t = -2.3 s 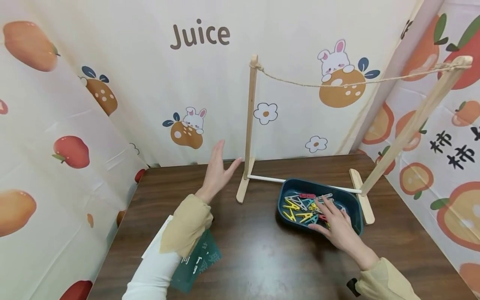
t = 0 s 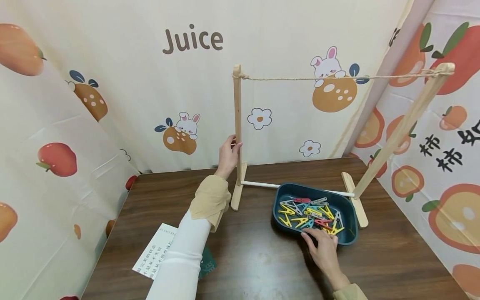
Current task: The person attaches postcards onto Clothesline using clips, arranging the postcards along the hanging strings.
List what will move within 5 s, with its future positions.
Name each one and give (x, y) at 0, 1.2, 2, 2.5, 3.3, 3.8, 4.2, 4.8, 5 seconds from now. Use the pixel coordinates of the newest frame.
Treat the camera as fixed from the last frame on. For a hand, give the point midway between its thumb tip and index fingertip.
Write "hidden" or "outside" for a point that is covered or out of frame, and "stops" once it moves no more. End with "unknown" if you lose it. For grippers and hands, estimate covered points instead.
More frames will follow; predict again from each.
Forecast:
wooden clothesline stand with twine: (239, 132) (211, 136) (194, 140) (183, 143) stops
dark blue tray of colorful clips: (315, 214) (294, 211) (282, 210) (275, 212) (267, 213) stops
left hand: (240, 139) (215, 146) (198, 151) (188, 155) (183, 155) (184, 155) (182, 165) (204, 196) (215, 207)
right hand: (303, 235) (286, 235) (275, 235) (268, 237) (262, 239) (267, 237) (279, 227) (284, 221) (284, 220)

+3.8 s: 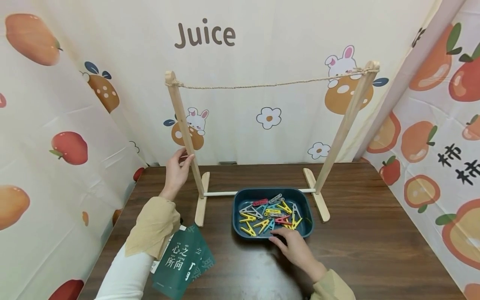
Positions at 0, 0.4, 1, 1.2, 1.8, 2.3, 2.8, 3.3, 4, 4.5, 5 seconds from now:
left hand: (191, 151) (189, 162) (209, 194) (219, 205) (236, 224) (236, 224) (236, 224) (236, 224) (224, 229) (203, 235) (182, 243)
right hand: (270, 238) (283, 229) (289, 223) (289, 222) (288, 222) (288, 223) (287, 223) (286, 221) (285, 226) stops

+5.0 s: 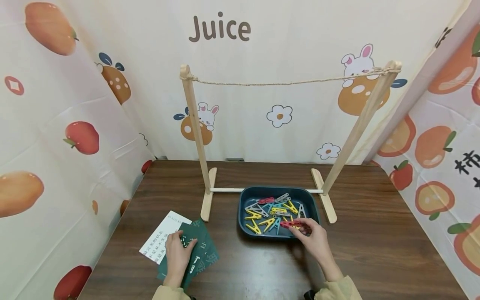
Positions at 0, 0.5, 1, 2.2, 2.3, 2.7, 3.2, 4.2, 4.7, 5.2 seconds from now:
red plastic clip: (290, 224) (291, 224) (291, 224) (291, 226) (290, 225) (290, 224) (291, 220) (290, 196) (286, 181) (280, 164)
dark green postcard reading 心之所向: (185, 250) (186, 252) (186, 253) (187, 252) (187, 254) (184, 255) (183, 255) (185, 234) (184, 224) (185, 212)
left hand: (188, 237) (181, 244) (180, 247) (180, 245) (180, 245) (178, 243) (178, 238) (184, 216) (185, 204) (189, 194)
right hand: (294, 227) (294, 227) (294, 227) (293, 228) (293, 227) (292, 227) (293, 222) (289, 199) (286, 185) (278, 166)

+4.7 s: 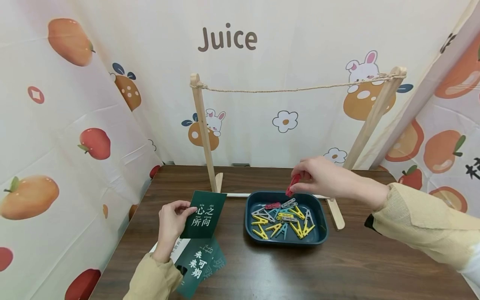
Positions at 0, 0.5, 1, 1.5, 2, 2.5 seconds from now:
red plastic clip: (293, 184) (287, 168) (277, 150) (267, 132) (254, 115) (245, 98)
dark green postcard reading 心之所向: (203, 216) (209, 204) (216, 189) (221, 178) (223, 172) (226, 161)
left hand: (193, 207) (197, 197) (203, 183) (208, 172) (211, 165) (212, 155)
right hand: (292, 188) (285, 169) (276, 147) (266, 130) (251, 112) (243, 96)

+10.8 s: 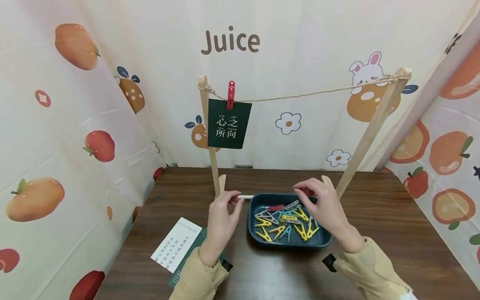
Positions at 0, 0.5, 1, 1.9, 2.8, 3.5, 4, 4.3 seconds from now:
left hand: (242, 199) (247, 212) (248, 221) (251, 227) stops
right hand: (297, 192) (303, 204) (303, 211) (290, 222) (288, 223) (285, 225) (282, 226) (281, 226)

